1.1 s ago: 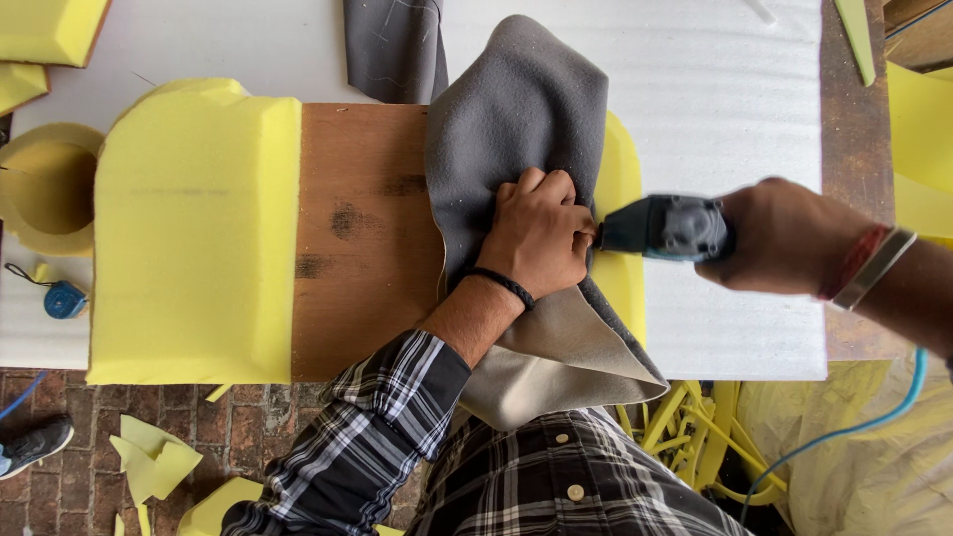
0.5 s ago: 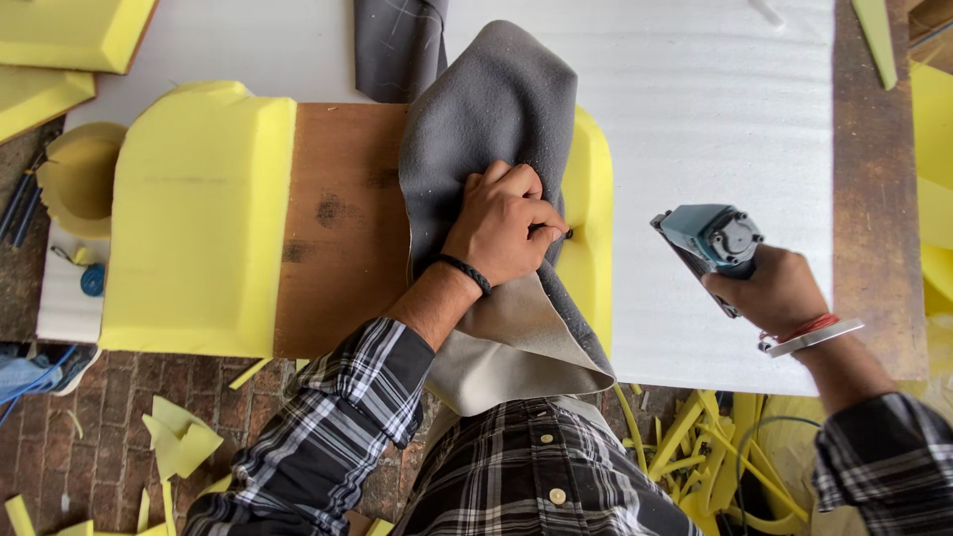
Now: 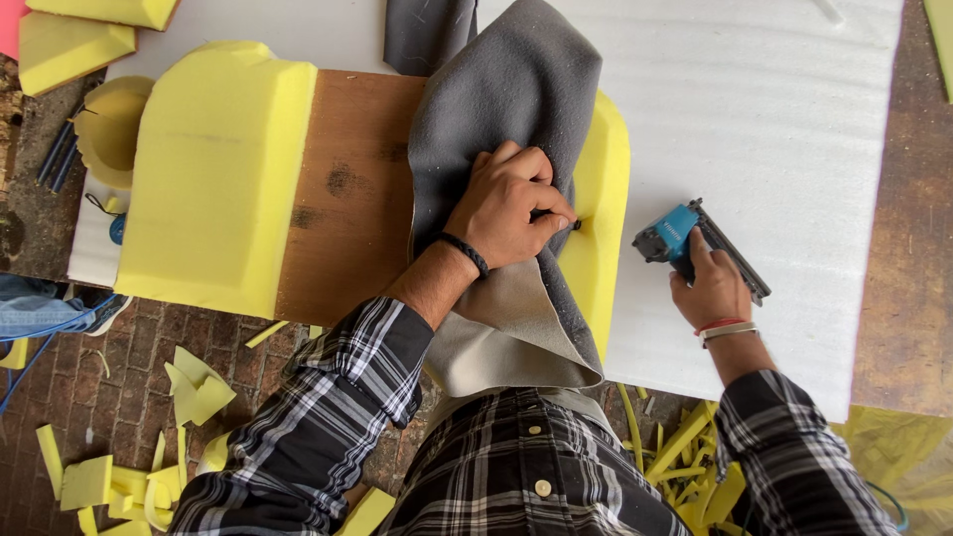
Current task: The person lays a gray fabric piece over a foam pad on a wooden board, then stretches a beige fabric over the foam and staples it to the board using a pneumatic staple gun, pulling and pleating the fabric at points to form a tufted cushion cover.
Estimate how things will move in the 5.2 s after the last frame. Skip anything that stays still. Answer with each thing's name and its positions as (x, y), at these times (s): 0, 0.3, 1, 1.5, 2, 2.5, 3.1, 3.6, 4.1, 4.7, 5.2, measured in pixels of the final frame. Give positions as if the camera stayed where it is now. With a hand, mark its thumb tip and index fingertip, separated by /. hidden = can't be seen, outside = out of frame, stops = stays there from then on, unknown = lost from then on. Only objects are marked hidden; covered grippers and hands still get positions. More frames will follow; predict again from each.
blue pneumatic staple gun: (691, 250) (686, 252) (699, 283) stops
beige fabric cover with gray backing: (503, 201) (505, 199) (509, 211) (507, 214) (552, 232) (547, 206) (543, 194) (535, 226) (545, 261) stops
left hand: (563, 219)/(561, 225) (564, 217)/(562, 223) (514, 176)/(516, 153) (520, 85)/(512, 118) (536, 184)/(553, 159) (555, 176)/(574, 135) (559, 185)/(565, 127) (515, 329)/(532, 260) (506, 357)/(533, 321) (543, 311)/(559, 310) (541, 325)/(550, 323)
right hand: (673, 278)/(699, 227) (662, 286)/(697, 235) (641, 253)/(655, 226) (573, 350)/(580, 303) (698, 313)/(730, 270) (667, 224)/(655, 217) (690, 144)/(706, 133) (607, 391)/(559, 387) (536, 399)/(524, 408) (564, 350)/(549, 333) (546, 392)/(537, 379)

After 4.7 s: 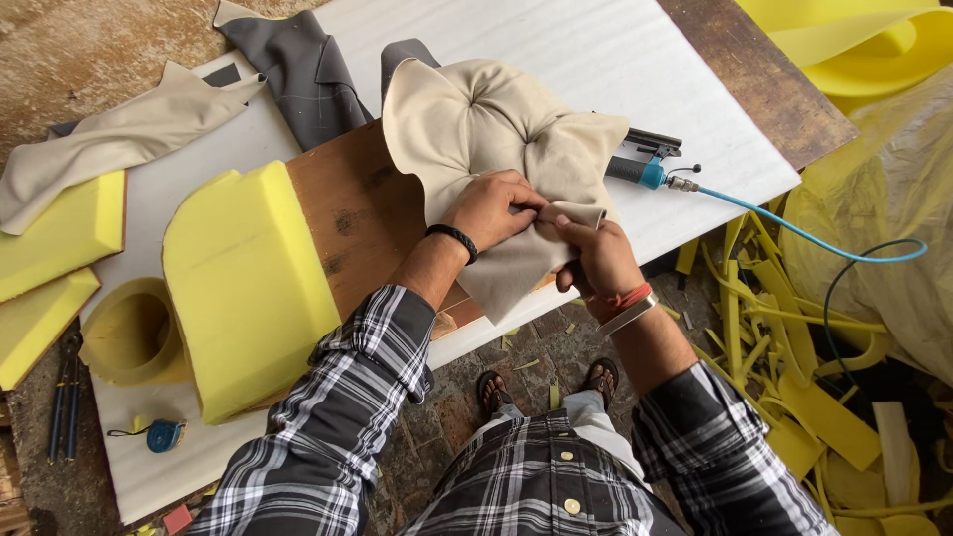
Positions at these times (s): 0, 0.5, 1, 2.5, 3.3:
blue pneumatic staple gun: (642, 159) (642, 159) (642, 159) (642, 159) (625, 128)
beige fabric cover with gray backing: (503, 171) (506, 174) (505, 181) (496, 177) (469, 158)
left hand: (530, 215)/(541, 206) (536, 221)/(540, 215) (539, 224)/(537, 215) (557, 261)/(551, 193) (520, 256)/(516, 179)
right hand: (562, 218)/(545, 222) (574, 261)/(563, 266) (577, 255)/(566, 258) (552, 279)/(551, 287) (595, 175)/(594, 137)

